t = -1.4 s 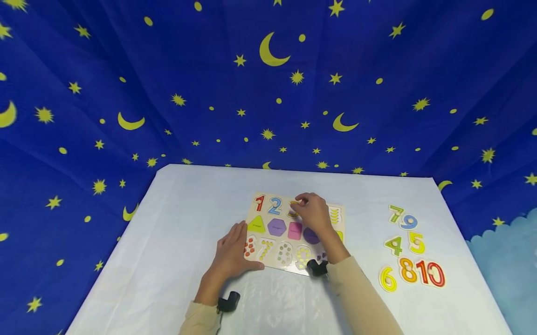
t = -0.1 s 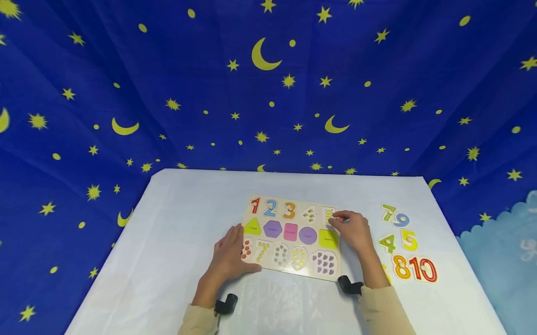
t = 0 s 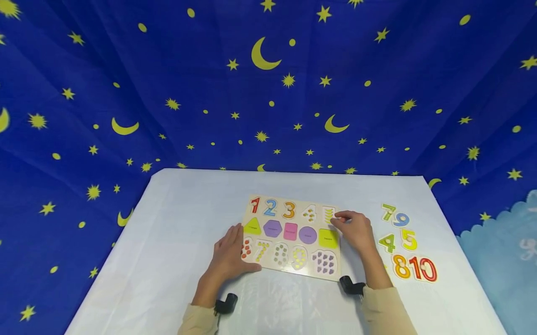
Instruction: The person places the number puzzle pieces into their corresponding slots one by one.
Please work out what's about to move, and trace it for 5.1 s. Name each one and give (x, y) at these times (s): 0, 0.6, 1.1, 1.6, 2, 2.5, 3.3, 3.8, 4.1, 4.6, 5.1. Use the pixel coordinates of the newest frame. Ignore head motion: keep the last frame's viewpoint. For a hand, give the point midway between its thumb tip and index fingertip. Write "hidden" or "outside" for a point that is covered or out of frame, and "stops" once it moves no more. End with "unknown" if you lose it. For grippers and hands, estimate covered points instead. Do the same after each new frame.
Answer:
green number 4 puzzle piece: (388, 243) (388, 243) hidden hidden hidden (387, 241) (383, 238) (370, 232) (361, 228) (349, 223) (333, 218)
right hand: (333, 219) (348, 223) (358, 228) (369, 234) (382, 238) (387, 241) (383, 237) (370, 232) (360, 229) (349, 223) (334, 218)

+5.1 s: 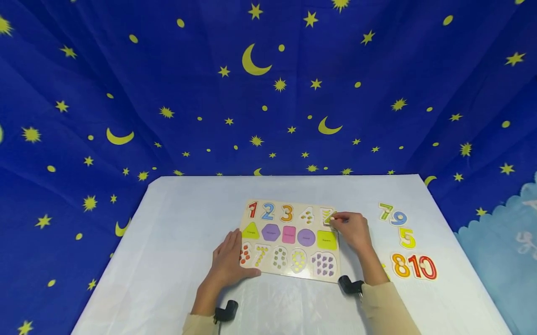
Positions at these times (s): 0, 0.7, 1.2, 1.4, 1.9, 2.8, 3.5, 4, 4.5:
green number 4 puzzle piece: (331, 219) (313, 214) (306, 214) stops
right hand: (331, 219) (314, 214) (306, 215) (305, 215) (306, 216) (324, 225) (344, 239) (358, 253) (372, 268)

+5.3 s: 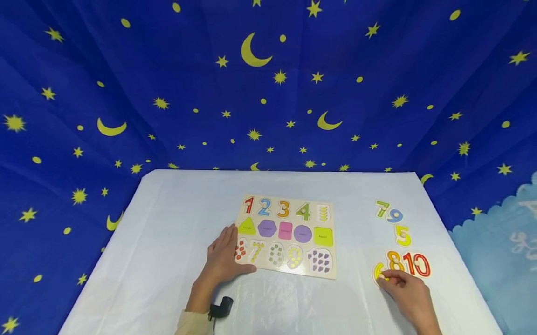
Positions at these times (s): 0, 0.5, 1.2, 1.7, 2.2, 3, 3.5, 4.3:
yellow number 6 puzzle piece: (379, 273) (376, 272) (360, 263) (338, 256) (312, 257) (283, 249) (268, 248) (241, 249)
right hand: (380, 279) (377, 276) (359, 266) (337, 259) (312, 258) (281, 253) (266, 251) (241, 252)

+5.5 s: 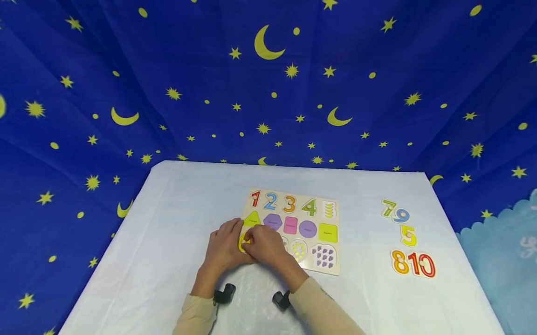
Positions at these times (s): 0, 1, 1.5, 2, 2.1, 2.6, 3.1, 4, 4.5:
right hand: (242, 243) (272, 239) (298, 242) (324, 246) (328, 248) (348, 249) (382, 254) (400, 260) (403, 260)

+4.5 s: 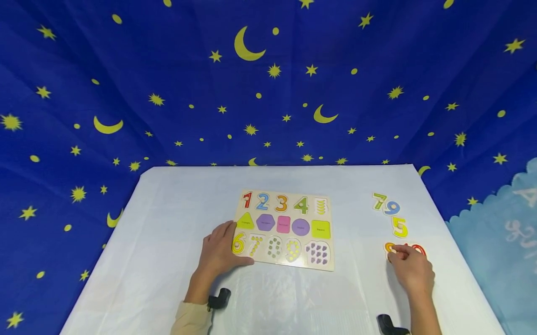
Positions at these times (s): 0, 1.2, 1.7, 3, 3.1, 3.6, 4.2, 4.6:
orange number 8 puzzle piece: (392, 250) (376, 253) (361, 253) (350, 247) (347, 246) (315, 244) (289, 244) (278, 244)
right hand: (394, 253) (376, 254) (361, 253) (351, 246) (347, 245) (314, 244) (288, 244) (277, 245)

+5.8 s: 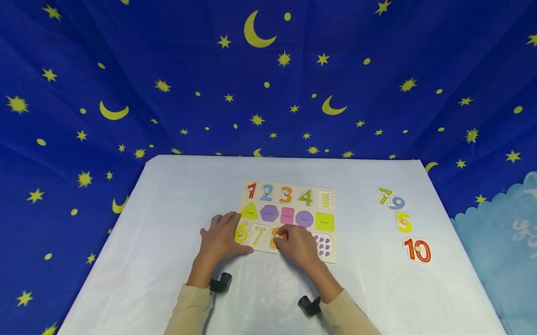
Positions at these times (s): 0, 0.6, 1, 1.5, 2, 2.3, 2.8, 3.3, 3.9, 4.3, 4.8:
right hand: (275, 238) (293, 236) (313, 234) (337, 235) (367, 240) (385, 242) (405, 247) (418, 248) (420, 249) (419, 249) (411, 246)

